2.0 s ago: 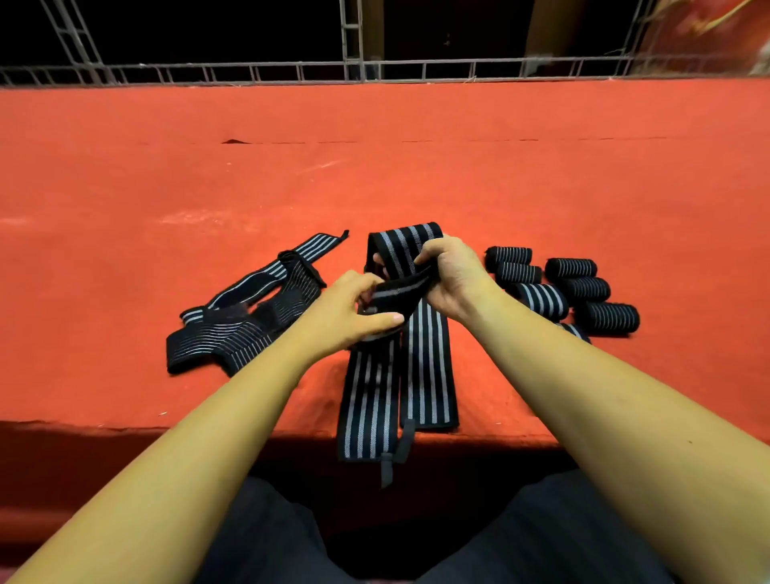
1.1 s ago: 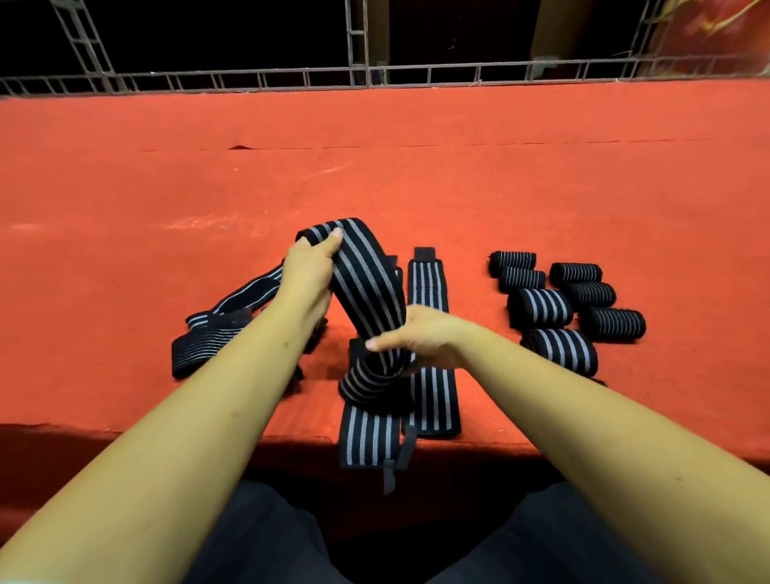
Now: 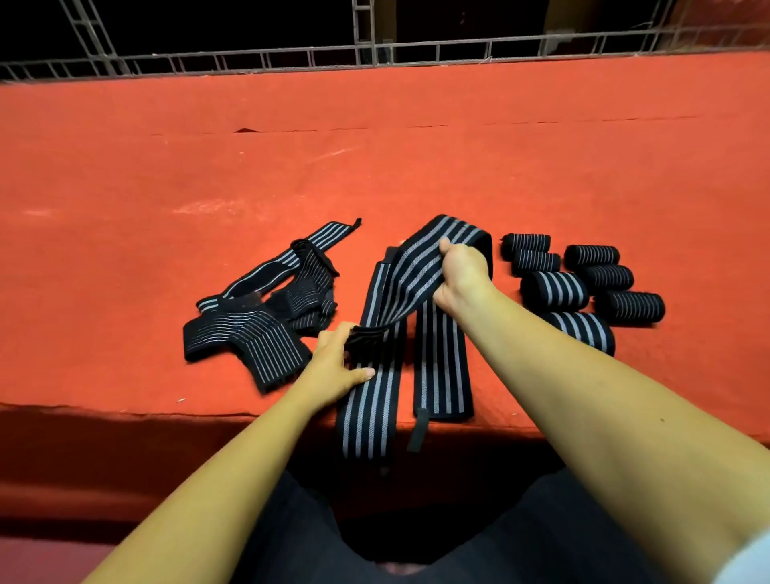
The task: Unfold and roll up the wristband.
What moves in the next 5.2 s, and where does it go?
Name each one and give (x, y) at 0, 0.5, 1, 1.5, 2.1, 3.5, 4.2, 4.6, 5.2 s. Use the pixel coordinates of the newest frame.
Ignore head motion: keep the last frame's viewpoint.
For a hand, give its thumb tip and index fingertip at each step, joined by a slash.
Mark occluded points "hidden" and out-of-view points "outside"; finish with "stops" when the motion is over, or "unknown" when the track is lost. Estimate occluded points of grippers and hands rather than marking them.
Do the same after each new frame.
black wrist wrap with wide grey stripes: (423, 259) (423, 238) (448, 223) (468, 171) (455, 225) (467, 256) (433, 252) (422, 272) (449, 287)
black wrist wrap with wide grey stripes: (373, 385) (377, 381) (397, 372) (389, 352) (388, 307) stops
left hand: (372, 373)/(368, 341) (371, 374)/(362, 330) (393, 369)/(386, 376) (376, 378)/(359, 368) (416, 277)/(422, 280) (450, 226)/(459, 210) (426, 309)/(440, 314) (379, 318)/(388, 311) (444, 357)/(454, 344)
right hand: (435, 248)/(428, 251) (438, 210)/(443, 217) (476, 187)/(469, 196) (502, 139)/(494, 155) (480, 209)/(472, 204) (445, 188)/(452, 167) (477, 166)/(483, 184) (479, 187)/(466, 182) (469, 192)/(461, 171)

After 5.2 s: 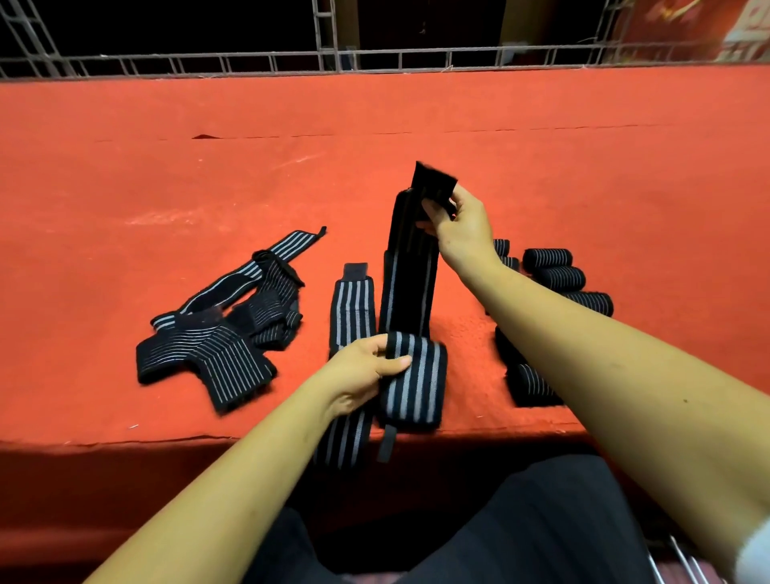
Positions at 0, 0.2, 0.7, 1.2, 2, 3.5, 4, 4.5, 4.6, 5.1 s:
black wrist wrap with wide grey stripes: (411, 295) (413, 293) (404, 286) (401, 307) (412, 338) (414, 281) (421, 296) (411, 299) (411, 298) (428, 292)
black wrist wrap with wide grey stripes: (390, 295) (390, 295) (390, 295) (390, 295) hidden (403, 338) (408, 372) stops
left hand: (409, 364)/(419, 351) (410, 351)/(417, 337) (398, 352)/(400, 346) (400, 375)/(382, 337) (405, 293)/(383, 276) (385, 238)/(392, 261) (400, 246)/(421, 239) (405, 213)/(421, 215) (413, 214)/(428, 223) (428, 252)/(431, 256)
right hand: (427, 201)/(417, 181) (424, 202)/(414, 184) (403, 174)/(396, 163) (406, 201)/(400, 193) (407, 229)/(410, 236) (436, 259)/(428, 264) (433, 253)/(431, 262) (420, 254)/(430, 255) (421, 248)/(421, 249) (440, 205)/(443, 239)

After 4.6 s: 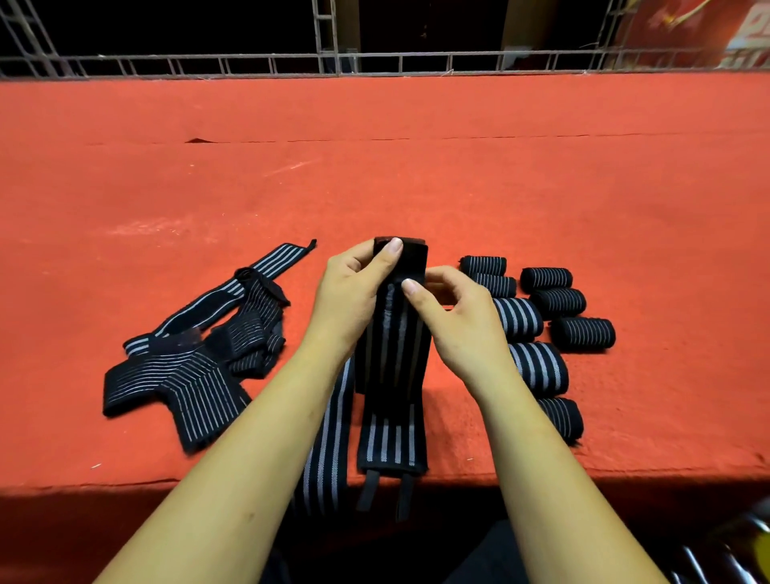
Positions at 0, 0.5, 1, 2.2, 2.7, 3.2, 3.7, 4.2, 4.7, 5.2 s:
black wrist wrap with wide grey stripes: (395, 337) (413, 330) (407, 330) (410, 325) (407, 315) (407, 329) (402, 312) (407, 328) (405, 310) (416, 317)
black wrist wrap with wide grey stripes: (392, 421) (392, 420) (392, 420) (392, 426) (396, 433) (394, 441) hidden hidden hidden hidden
left hand: (397, 244)/(414, 254) (414, 285)/(419, 288) (395, 279)/(417, 282) (411, 288)/(418, 268) (403, 275)/(412, 255) (406, 241)/(402, 263) (394, 272)/(385, 221) (399, 260)/(414, 258) (396, 312)/(379, 249) (412, 311)/(407, 287)
right hand: (406, 282)/(407, 282) (427, 235)/(431, 271) (415, 270)/(404, 246) (426, 281)/(424, 265) (415, 278)/(424, 222) (429, 307)/(414, 266) (414, 270)/(433, 227) (426, 312)/(426, 273) (418, 281)/(422, 253) (427, 317)/(432, 273)

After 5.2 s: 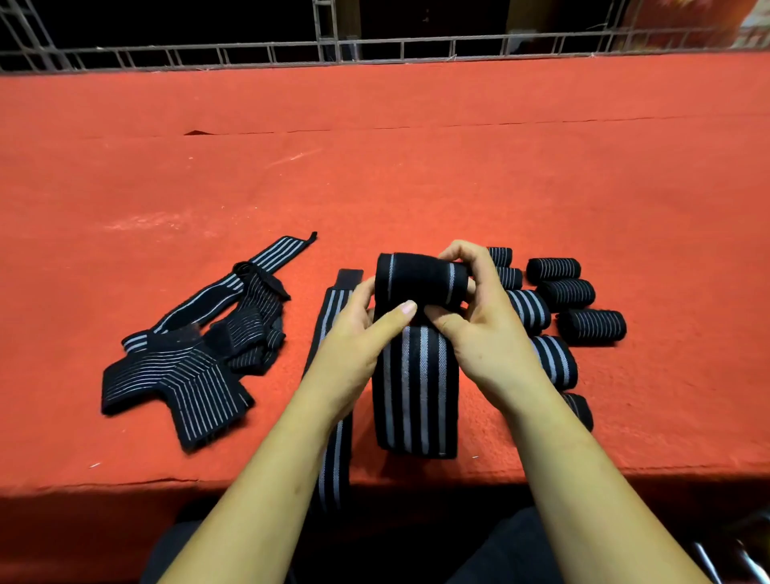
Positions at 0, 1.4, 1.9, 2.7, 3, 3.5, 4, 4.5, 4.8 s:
black wrist wrap with wide grey stripes: (419, 313) (418, 322) (533, 316) (629, 365) (621, 364) stops
black wrist wrap with wide grey stripes: (334, 446) (334, 446) (334, 446) (334, 446) (334, 446) (334, 446) (320, 386) (344, 377) (345, 390)
left hand: (414, 306)/(409, 281) (405, 302)/(409, 286) (529, 314)/(508, 282) (618, 360)/(597, 359) (591, 321)/(596, 323) (301, 360)/(304, 362) (332, 367)/(309, 359) (353, 349)/(340, 328) (283, 302)/(282, 295)
right hand: (431, 312)/(435, 266) (421, 349)/(425, 304) (537, 309)/(532, 299) (640, 350)/(635, 368) (654, 332)/(658, 321) (359, 338)/(389, 336) (348, 288)/(355, 295) (360, 255)/(376, 256) (349, 252)/(360, 246)

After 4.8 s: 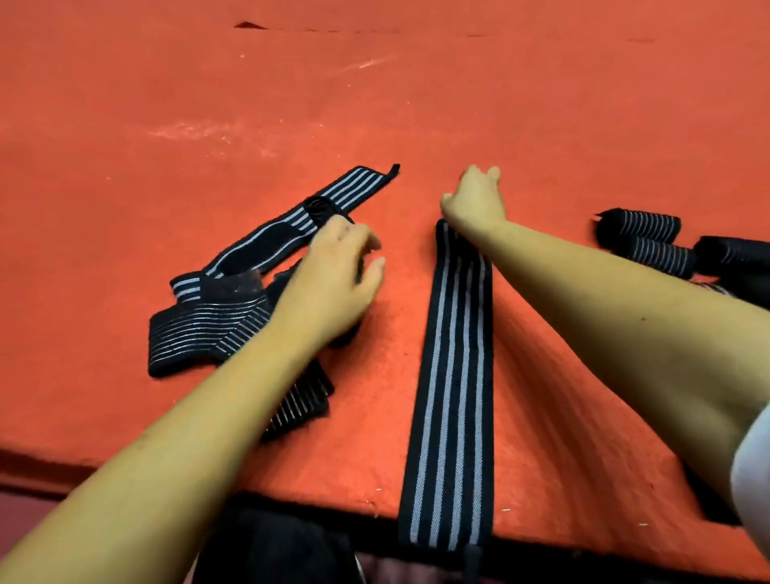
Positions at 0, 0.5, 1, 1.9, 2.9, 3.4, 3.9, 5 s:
black wrist wrap with wide grey stripes: (274, 238) (280, 234) (285, 184) (369, 194) (414, 200) (462, 210) (479, 231) (524, 300)
bundle of black thin-striped wraps: (235, 331) (235, 331) (235, 331) (235, 331) (322, 332) (327, 317) (332, 316) (307, 321)
left hand: (378, 261)/(375, 251) (264, 254)/(239, 250) (284, 136)/(275, 144) (340, 258)/(319, 251) (338, 305)/(331, 295) (313, 287)/(304, 275) (301, 296)/(306, 285) (541, 268)/(493, 287)
right hand: (451, 197)/(463, 190) (312, 265)/(298, 249) (329, 144)/(305, 174) (369, 181)/(359, 188) (434, 180)/(424, 192) (486, 213)/(472, 200) (524, 226)/(521, 222) (566, 312)/(551, 300)

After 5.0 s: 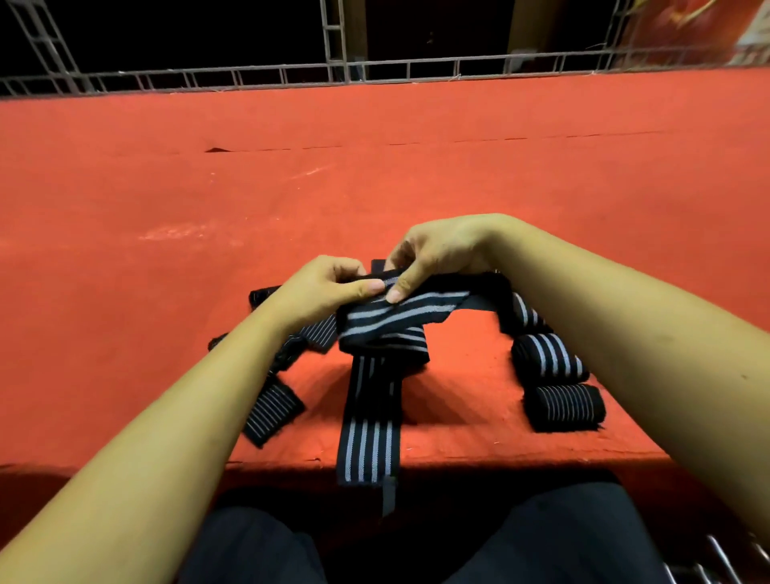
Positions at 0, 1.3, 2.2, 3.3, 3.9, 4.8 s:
black wrist wrap with wide grey stripes: (373, 409) (373, 409) hidden hidden hidden (388, 482)
black wrist wrap with wide grey stripes: (403, 311) (391, 257) (373, 335) (381, 356) (387, 373) (367, 362)
left hand: (382, 282)/(364, 296) (376, 327)/(374, 331) (355, 425)/(367, 422) (388, 379)/(384, 349) (387, 382)/(389, 352) (346, 273)/(364, 289)
right hand: (395, 302)/(395, 299) (454, 159)/(460, 142) (393, 226)/(397, 223) (392, 254)/(393, 251) (376, 258)/(382, 258) (373, 286)/(367, 281)

